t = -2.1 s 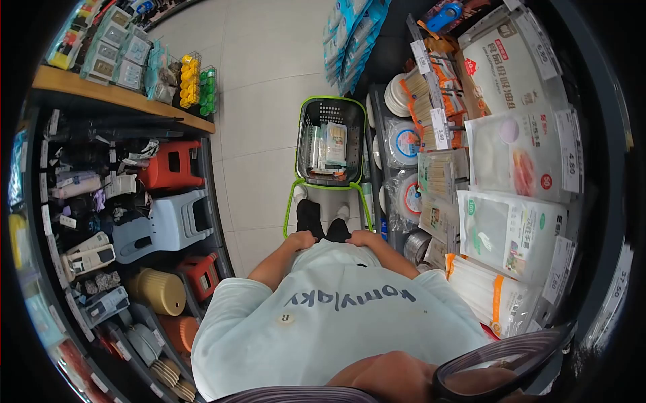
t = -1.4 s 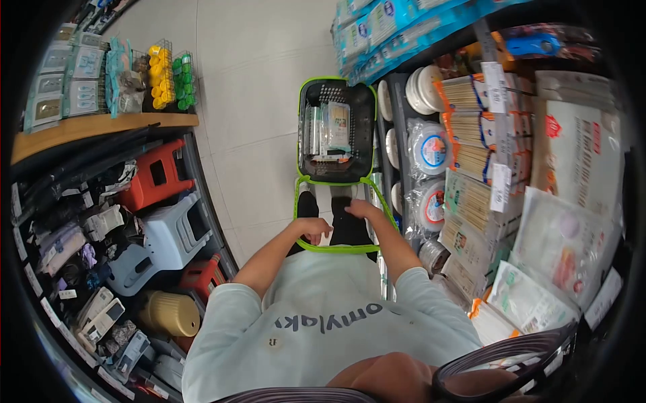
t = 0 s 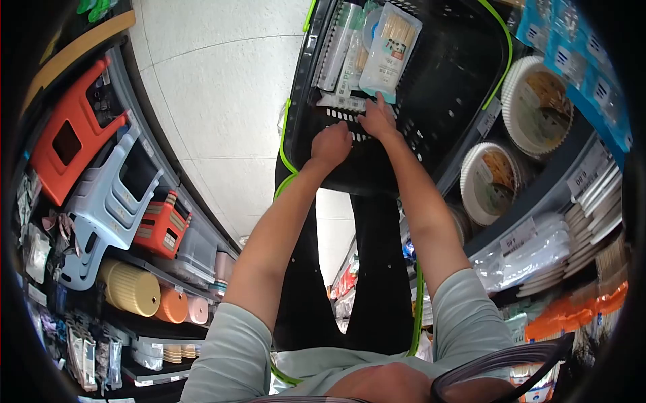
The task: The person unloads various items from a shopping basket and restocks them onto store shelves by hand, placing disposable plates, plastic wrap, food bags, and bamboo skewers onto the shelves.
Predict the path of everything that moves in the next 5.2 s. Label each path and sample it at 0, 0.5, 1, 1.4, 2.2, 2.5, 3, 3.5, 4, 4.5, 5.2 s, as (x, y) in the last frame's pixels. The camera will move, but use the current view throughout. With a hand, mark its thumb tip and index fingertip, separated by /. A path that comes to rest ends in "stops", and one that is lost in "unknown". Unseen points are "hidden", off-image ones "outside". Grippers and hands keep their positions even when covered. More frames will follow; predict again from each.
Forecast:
bamboo skewer pack with teal top: (390, 52) (397, 54) (378, 280) outside outside outside outside (446, 387) (443, 371) (445, 365) (444, 363)
left hand: (349, 134)/(342, 134) (341, 141)/(337, 140) (333, 362)/(354, 385) outside outside outside outside outside outside stops
right hand: (360, 118)/(369, 103) (393, 104)/(395, 102) (404, 398)/(397, 394) unknown

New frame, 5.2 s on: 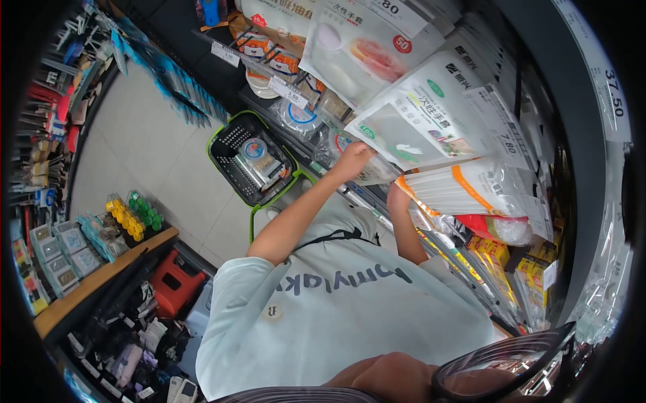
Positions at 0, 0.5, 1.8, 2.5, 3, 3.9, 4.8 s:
black shopping basket with green trim: (253, 158) (253, 158) (248, 203) (290, 228) (298, 253) (322, 296) (365, 286)
bamboo skewer pack with teal top: (376, 170) (375, 168) (372, 155) stops
left hand: (375, 152)/(380, 149) (377, 143)/(375, 135) (296, 256)/(291, 260) (337, 270)/(328, 273) (333, 286)/(325, 284) (356, 321)/(345, 319) (403, 308)/(393, 309)
right hand: (400, 172)/(408, 164) (393, 171)/(397, 167) (304, 244)/(317, 235) (343, 256)/(353, 245) (343, 278)/(353, 266) (361, 302)/(366, 293) (410, 294)/(412, 285)

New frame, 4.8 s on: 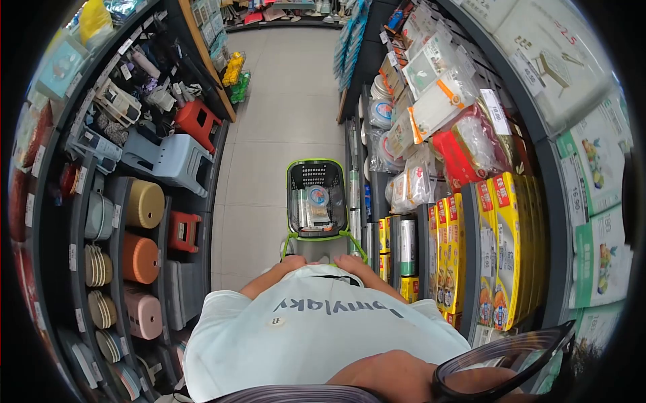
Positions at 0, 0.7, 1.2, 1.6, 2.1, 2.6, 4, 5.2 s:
black shopping basket with green trim: (317, 198) (311, 215) (300, 227) (298, 247) (313, 271) (325, 296) (306, 352) (315, 325)
left hand: (316, 264)/(303, 269) (295, 275)/(284, 276) (282, 309)/(272, 307) (280, 324)/(271, 322) (312, 351)/(299, 347) (324, 374)/(311, 370) (295, 399)/(288, 397) (302, 360)/(298, 361)
right hand: (335, 259)/(342, 263) (315, 273)/(321, 276) (300, 306)/(309, 311) (298, 323)/(306, 326) (329, 350)/(335, 349) (341, 367)/(346, 366) outside/(321, 402) (324, 353)/(328, 355)

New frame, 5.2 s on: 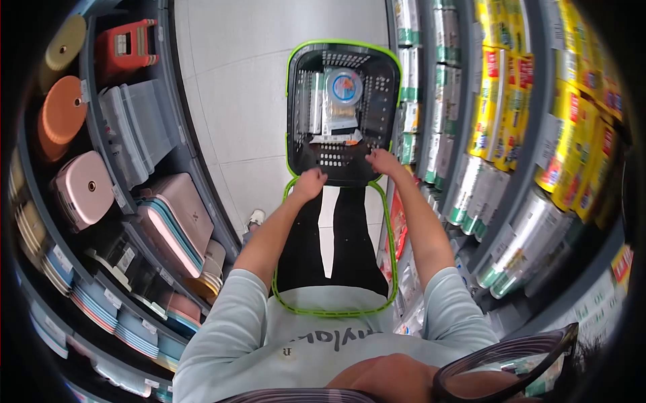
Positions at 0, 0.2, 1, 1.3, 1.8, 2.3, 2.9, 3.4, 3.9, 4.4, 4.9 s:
white and green roll of PE food bags: (316, 103) (316, 103) (324, 98) (324, 100) (328, 99) (335, 99) (330, 142) (361, 246) (401, 326) outside outside
left hand: (326, 175)/(319, 178) (324, 141)/(320, 145) (330, 82)/(326, 69) (329, 85)/(325, 70) (333, 83)/(328, 73) (337, 113)/(338, 104) (330, 165)/(322, 153) (353, 273)/(343, 255) (331, 289)/(331, 274) (337, 294)/(337, 280) unknown
right hand: (365, 157)/(373, 161) (343, 154)/(349, 155) (330, 149)/(334, 151) (331, 148)/(335, 150) (331, 148)/(335, 149) (335, 183)/(335, 166) (341, 174)/(350, 156) (358, 219)/(346, 215) (377, 320)/(385, 295) outside/(437, 383) outside

